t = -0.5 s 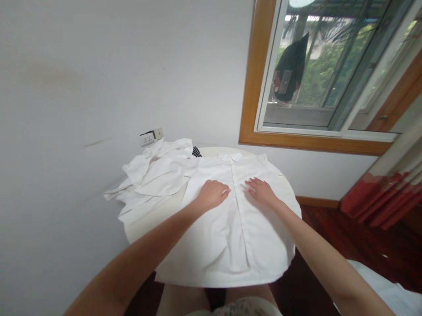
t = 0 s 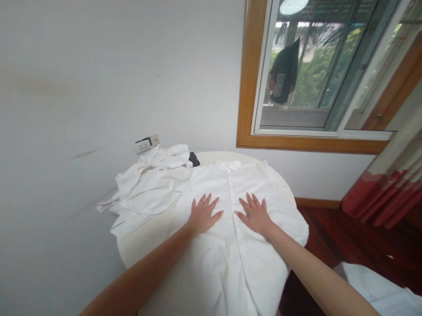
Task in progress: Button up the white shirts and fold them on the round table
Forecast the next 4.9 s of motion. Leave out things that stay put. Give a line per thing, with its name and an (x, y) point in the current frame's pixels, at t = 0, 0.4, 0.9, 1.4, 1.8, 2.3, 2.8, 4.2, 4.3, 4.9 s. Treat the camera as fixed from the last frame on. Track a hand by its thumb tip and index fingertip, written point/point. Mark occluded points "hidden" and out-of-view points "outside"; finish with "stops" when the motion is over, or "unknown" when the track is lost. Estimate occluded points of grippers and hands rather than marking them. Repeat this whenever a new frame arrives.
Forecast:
white button-up shirt: (231, 235) (229, 236) (232, 231) (231, 229) (229, 223) (231, 222) (230, 219) (228, 216) (228, 216) (229, 221)
right hand: (237, 209)/(240, 196) (236, 205)/(237, 199) (244, 189)/(245, 183) (242, 193)/(243, 185) (230, 185)/(230, 180) (233, 178)/(235, 174) (236, 173)/(238, 169) (237, 172)/(238, 170) (235, 173)/(237, 173) (226, 186)/(229, 179)

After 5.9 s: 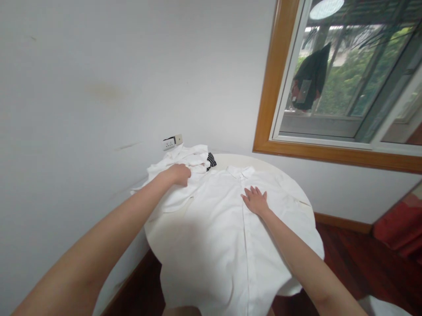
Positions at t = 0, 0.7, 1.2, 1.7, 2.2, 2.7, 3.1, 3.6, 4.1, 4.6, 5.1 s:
white button-up shirt: (236, 234) (239, 235) (237, 235) (238, 239) (238, 236) (238, 233) (236, 232) (238, 232) (236, 224) stops
left hand: (186, 185)/(189, 180) (241, 195)/(237, 192) (204, 199)/(205, 195) (207, 209)/(203, 205) (255, 205)/(248, 205) (244, 200)/(247, 200) (216, 191)/(215, 186) (215, 185)/(214, 181) (216, 171)/(217, 173) (214, 169)/(215, 171) (219, 177)/(221, 176)
right hand: (243, 195)/(246, 189) (244, 195)/(246, 189) (245, 195)/(246, 190) (247, 193)/(247, 191) (257, 183)/(253, 184) (273, 205)/(278, 218) (277, 212)/(284, 216) (272, 204)/(278, 209) (276, 209)/(273, 209) (283, 215)/(274, 211) (276, 207)/(277, 211)

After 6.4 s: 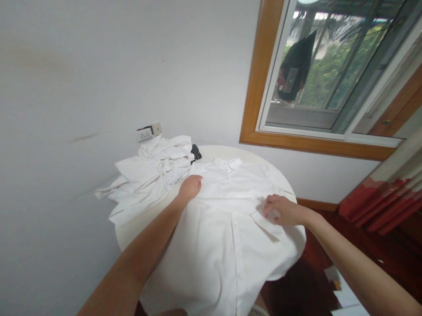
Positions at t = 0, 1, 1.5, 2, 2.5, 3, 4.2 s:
left hand: (199, 181)/(203, 178) (208, 196)/(214, 191) (192, 202)/(203, 198) (188, 202)/(196, 198) (180, 192)/(188, 186) (179, 197)/(186, 192) (201, 171)/(205, 166)
right hand: (274, 219)/(265, 219) (312, 210)/(301, 213) (252, 192)/(254, 194) (249, 189)/(251, 189) (253, 189)/(256, 194) (254, 191)/(259, 193) (261, 196)/(265, 198)

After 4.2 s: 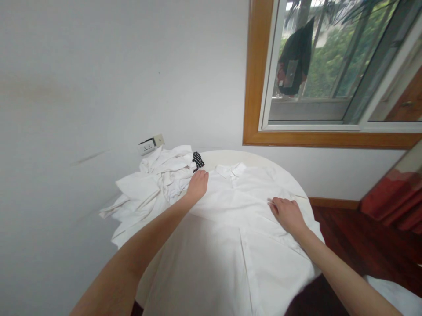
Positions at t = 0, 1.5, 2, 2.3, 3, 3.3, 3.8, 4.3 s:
white button-up shirt: (232, 237) (229, 246) (230, 243) stops
left hand: (205, 180)/(208, 174) (208, 192)/(206, 184) (207, 191)/(206, 184) (207, 191)/(206, 184) (231, 215)/(239, 209) (228, 214)/(228, 197) (218, 205)/(218, 192) (216, 199)/(217, 190)
right hand: (270, 204)/(274, 205) (213, 201)/(215, 193) (230, 216)/(232, 203) (261, 229)/(262, 213) (277, 234)/(278, 217) (275, 229)/(274, 218) (242, 224)/(233, 213) (246, 236)/(234, 225)

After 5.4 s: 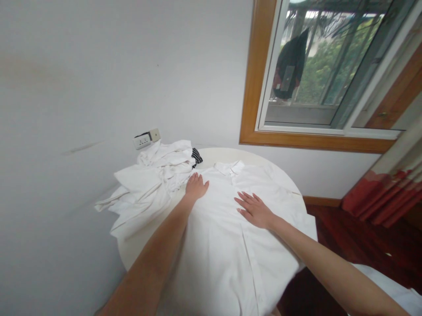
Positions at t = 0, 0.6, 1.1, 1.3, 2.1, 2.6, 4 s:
white button-up shirt: (231, 233) (231, 233) (231, 233) (231, 233) (238, 216) (236, 217) (232, 231)
left hand: (208, 182)/(200, 175) (214, 183)/(211, 174) (214, 191)/(213, 183) (212, 191)/(211, 184) (211, 192)/(211, 184) (212, 191)/(211, 184) (209, 186)/(210, 181)
right hand: (240, 211)/(235, 199) (239, 211)/(235, 198) (256, 199)/(250, 194) (272, 175)/(268, 172) (282, 168)/(283, 170) (243, 169)/(243, 167) (238, 204)/(236, 203)

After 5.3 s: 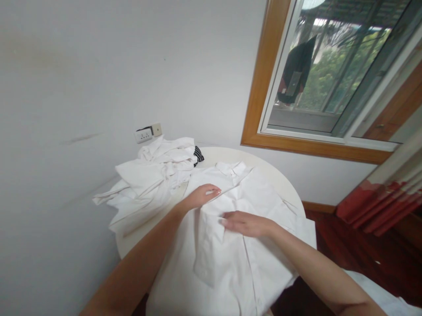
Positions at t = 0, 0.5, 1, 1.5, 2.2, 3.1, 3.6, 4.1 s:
white button-up shirt: (232, 235) (232, 230) (232, 226) (233, 225) (233, 224) (234, 228) (234, 230) (233, 234)
left hand: (220, 192)/(221, 192) (219, 200)/(215, 202) (217, 202)/(214, 203) (218, 201)/(215, 201) (217, 200)/(214, 201) (218, 199)/(213, 201) (216, 200)/(218, 193) (238, 197)/(239, 191)
right hand: (223, 224)/(223, 240) (262, 175)/(264, 175) (263, 171)/(265, 172) (263, 168)/(267, 170) (265, 167)/(268, 170) (271, 178)/(274, 175) (250, 193)/(249, 183) (242, 196)/(241, 187)

